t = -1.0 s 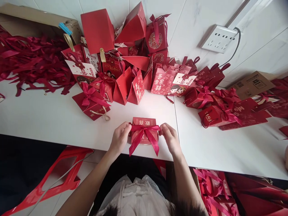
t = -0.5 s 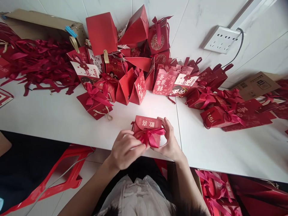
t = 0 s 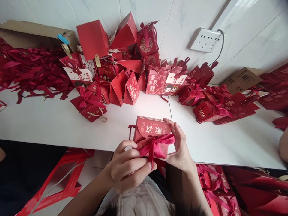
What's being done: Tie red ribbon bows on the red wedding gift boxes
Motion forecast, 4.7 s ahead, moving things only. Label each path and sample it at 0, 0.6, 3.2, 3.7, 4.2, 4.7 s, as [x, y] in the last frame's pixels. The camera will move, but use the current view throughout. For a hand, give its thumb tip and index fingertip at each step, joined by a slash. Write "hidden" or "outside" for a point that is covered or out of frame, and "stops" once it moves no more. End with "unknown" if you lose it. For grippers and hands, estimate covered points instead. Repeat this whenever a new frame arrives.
red gift box with gold characters and ribbon bow: [152, 137] [231, 153] hidden hidden hidden hidden
red gift box with round gold emblem, ribbon and gold cord: [89, 104] [89, 104] [89, 104] [93, 115] [139, 139] [140, 138]
left hand: [151, 160]/[150, 169] [187, 164]/[189, 163] [103, 114]/[107, 111] [80, 112]/[86, 109] [130, 115]/[135, 117] [129, 149]/[124, 157]
right hand: [154, 156]/[176, 124] [261, 168]/[235, 150] unknown

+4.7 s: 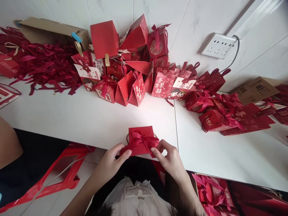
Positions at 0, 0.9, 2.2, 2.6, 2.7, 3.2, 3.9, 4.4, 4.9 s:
red gift box with round gold emblem, ribbon and gold cord: [142, 141] [136, 141] [138, 132] [139, 132] [139, 132] [141, 134] [148, 141] [149, 137] [156, 123]
left hand: [130, 151]/[125, 158] [85, 84]/[88, 97] [132, 128]/[122, 131] [131, 128]/[123, 133] [131, 130]/[123, 135] [130, 129]/[120, 134] [136, 135]/[126, 141] [144, 118]/[137, 127] [153, 111]/[146, 112]
right hand: [152, 147]/[157, 154] [204, 116]/[196, 126] [148, 131]/[152, 138] [153, 129]/[157, 137] [152, 130]/[156, 137] [154, 132]/[156, 138] [166, 137]/[166, 142] [154, 122]/[152, 123] [163, 110]/[157, 111]

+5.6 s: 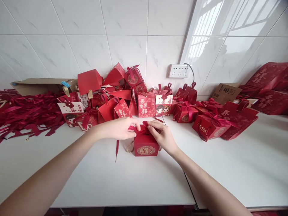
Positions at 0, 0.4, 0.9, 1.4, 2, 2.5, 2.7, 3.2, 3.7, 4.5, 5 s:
red gift box with round gold emblem, ribbon and gold cord: [146, 143] [147, 142] [147, 143] [147, 142] [146, 142] [146, 144] [146, 144] [145, 146] stops
left hand: [137, 134]/[137, 134] [141, 121]/[142, 125] [149, 124]/[146, 125] [146, 122]/[143, 126] [138, 132]/[136, 130] [145, 122]/[147, 131] [148, 121]/[154, 128] [143, 122]/[142, 122] [141, 131]/[143, 132] [144, 132]/[146, 137] [145, 130]/[150, 136]
right hand: [148, 126]/[142, 124] [148, 126]/[142, 125] [148, 126]/[144, 127] [149, 125]/[149, 128] [146, 130]/[146, 130] [145, 131]/[145, 134] [146, 130]/[146, 133] [145, 133]/[142, 136] [143, 132]/[146, 134] [145, 132]/[147, 133] [150, 130]/[147, 134]

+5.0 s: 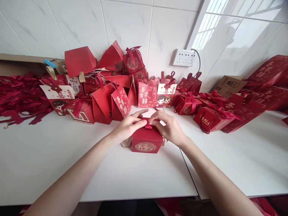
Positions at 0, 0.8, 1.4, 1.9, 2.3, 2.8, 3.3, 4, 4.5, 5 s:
left hand: [148, 120]/[152, 127] [146, 117]/[150, 125] [145, 119]/[143, 129] [142, 119]/[137, 125] [144, 122]/[139, 126] [143, 122]/[139, 128] [144, 127]/[142, 133] [142, 127]/[138, 134] [147, 129]/[151, 119] [149, 127]/[152, 127]
right hand: [152, 120]/[150, 124] [150, 124]/[149, 125] [152, 124]/[151, 126] [159, 123]/[157, 126] [154, 127]/[153, 126] [158, 128]/[153, 131] [161, 129]/[158, 134] [145, 120]/[145, 121] [143, 118]/[147, 121] [163, 124]/[162, 134]

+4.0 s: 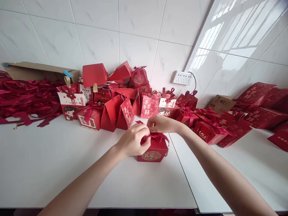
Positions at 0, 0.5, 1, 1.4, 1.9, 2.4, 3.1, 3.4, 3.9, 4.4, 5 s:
red gift box with round gold emblem, ribbon and gold cord: [153, 149] [152, 150] [152, 148] [152, 148] [153, 147] [153, 146] [154, 144] [154, 145] [152, 147] [154, 150] [155, 156]
left hand: [147, 137]/[144, 142] [152, 139]/[155, 129] [153, 137]/[156, 137] [152, 138]/[155, 137] [152, 137]/[157, 133] [151, 136]/[155, 130] [150, 131]/[143, 137] [149, 132]/[141, 137] [146, 135]/[139, 138] [142, 123]/[139, 130] [149, 133]/[146, 137]
right hand: [149, 130]/[149, 131] [148, 129]/[151, 131] [165, 135]/[164, 145] [161, 127]/[164, 130] [158, 119]/[160, 120] [156, 134]/[163, 142] [159, 133]/[164, 139] [161, 135]/[165, 139] [164, 141]/[169, 142] [170, 127]/[169, 137] [160, 131]/[161, 129]

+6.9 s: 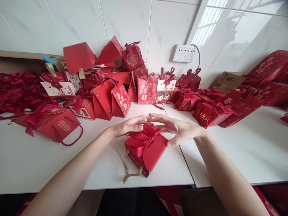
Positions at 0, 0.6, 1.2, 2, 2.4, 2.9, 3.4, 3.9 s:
red gift box with round gold emblem, ribbon and gold cord: [147, 149] [140, 145] [149, 126] [146, 130] [145, 129] [145, 132] [147, 133] [149, 134]
left hand: [145, 124]/[154, 119] [137, 118]/[129, 125] [141, 117]/[134, 122] [144, 119]/[142, 120] [145, 121]/[143, 122] [145, 119]/[142, 122] [149, 125]/[147, 125] [139, 119]/[128, 127]
right hand: [166, 147]/[148, 115] [156, 149]/[157, 136] [160, 113]/[158, 114] [141, 140]/[135, 138] [143, 142]/[140, 145] [165, 116]/[160, 122] [151, 118]/[161, 127] [152, 118]/[159, 123]

